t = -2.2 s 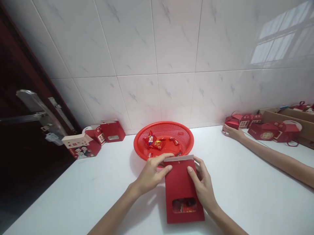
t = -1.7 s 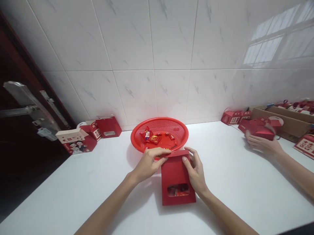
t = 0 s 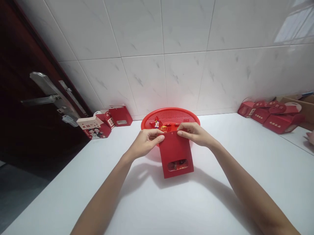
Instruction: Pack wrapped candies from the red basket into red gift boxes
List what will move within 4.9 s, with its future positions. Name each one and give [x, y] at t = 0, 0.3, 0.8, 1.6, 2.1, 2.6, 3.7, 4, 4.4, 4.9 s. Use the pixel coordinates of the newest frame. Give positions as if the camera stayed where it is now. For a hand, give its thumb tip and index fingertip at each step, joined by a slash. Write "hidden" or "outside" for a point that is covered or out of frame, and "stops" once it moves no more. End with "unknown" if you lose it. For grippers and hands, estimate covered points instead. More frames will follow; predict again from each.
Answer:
red gift box with window: [176, 154] [173, 157] [174, 159] [185, 130] [178, 161] [176, 160] [180, 158] [182, 152] [189, 126] [197, 144]
left hand: [166, 136]/[166, 141] [167, 140]/[169, 144] [171, 146]/[159, 153] [148, 118]/[153, 118] [173, 147]/[175, 148] [172, 151]/[175, 149] [166, 140]/[168, 134] [166, 138]/[168, 128] [164, 133]/[164, 120] [159, 127]/[159, 119]
right hand: [176, 132]/[180, 137] [174, 142]/[179, 145] [173, 143]/[176, 147] [200, 109]/[201, 116] [175, 145]/[179, 147] [179, 156]/[181, 153] [183, 146]/[188, 150] [185, 136]/[191, 140] [208, 107]/[209, 115] [203, 121]/[207, 128]

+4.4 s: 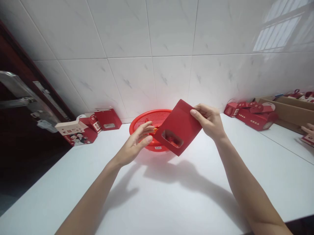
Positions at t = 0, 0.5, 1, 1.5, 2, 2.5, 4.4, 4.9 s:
red gift box with window: [179, 127] [187, 145] [178, 153] [203, 123] [210, 124] [198, 132] [213, 144] [213, 144]
left hand: [151, 135]/[152, 122] [145, 130]/[147, 122] [157, 140]/[159, 128] [167, 154]/[170, 146] outside outside unknown
right hand: [192, 108]/[194, 116] [188, 122]/[192, 129] [175, 131]/[182, 136] [210, 104]/[212, 109] [212, 102]/[215, 107] [198, 113]/[200, 117] unknown

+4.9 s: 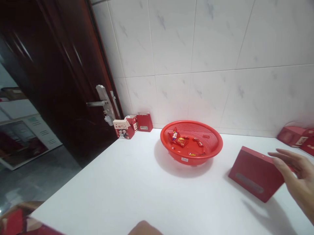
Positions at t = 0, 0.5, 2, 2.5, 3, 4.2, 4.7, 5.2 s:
red gift box with window: [257, 173] [255, 172] [308, 164] stops
red plastic basket: [191, 142] [191, 142] [191, 142] [188, 143] [190, 144] [197, 145] stops
red and white candy packet: [174, 136] [174, 136] [174, 136] [174, 136] [174, 136] [181, 142] [180, 143] hidden
right hand: [269, 154]/[271, 152] [261, 158]/[260, 157] [310, 155]/outside [206, 171]/[203, 161] [208, 176]/[202, 175] [208, 173]/[201, 173] stops

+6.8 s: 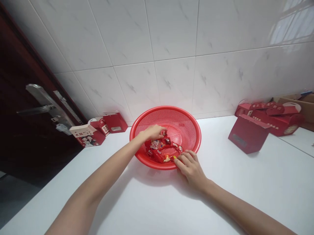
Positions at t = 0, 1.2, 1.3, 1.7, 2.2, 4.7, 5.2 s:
red plastic basket: [166, 138] [163, 139] [163, 139] [163, 139] [164, 139] [159, 136] [159, 136]
bride and groom gift box: [87, 136] [87, 136] [87, 136] [87, 136] [87, 136] hidden [79, 144]
red and white candy packet: [156, 144] [159, 135] [159, 135] [159, 135] [158, 143] [160, 146] [160, 146]
left hand: [162, 136]/[166, 132] [158, 129]/[160, 120] [161, 131]/[165, 120] [156, 128]/[157, 135] [136, 131]/[139, 127] unknown
right hand: [179, 164]/[172, 161] [179, 153]/[179, 138] [171, 134]/[172, 123] [157, 129]/[163, 132] [162, 135]/[164, 126] unknown

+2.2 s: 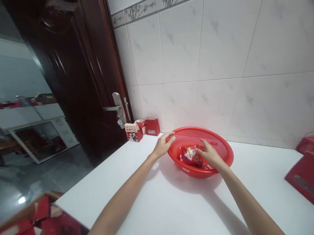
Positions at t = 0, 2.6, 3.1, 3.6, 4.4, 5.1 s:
bride and groom gift box: [133, 133] hidden [130, 137] [158, 179] [200, 185] [199, 187]
red and white candy packet: [190, 154] [190, 159] [190, 159] [190, 159] [190, 159] [193, 148]

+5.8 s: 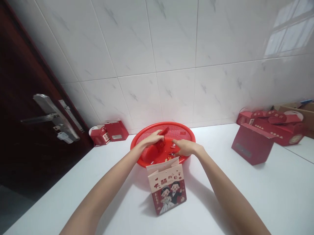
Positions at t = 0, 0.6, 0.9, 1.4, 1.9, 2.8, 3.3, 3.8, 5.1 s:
red and white candy packet: [162, 133] [163, 140] [163, 140] [163, 140] [163, 140] [163, 140] [163, 140] [163, 140] hidden
small yellow-tipped candy: hidden hidden hidden hidden hidden [169, 131] [180, 126] [178, 132] [177, 131]
left hand: [163, 141]/[167, 135] [175, 159]/[178, 145] [176, 163]/[181, 160] [169, 151]/[172, 148] [168, 142]/[172, 135] [170, 131]/[168, 132] [162, 165]/[161, 154] [169, 154]/[171, 148] [154, 142]/[158, 142]
right hand: [175, 157]/[172, 145] [178, 153]/[174, 143] [177, 147]/[175, 142] [176, 146]/[174, 140] [172, 147]/[173, 140] [168, 132]/[171, 132] [181, 123]/[183, 125] [176, 129]/[178, 129] [177, 129]/[180, 127]

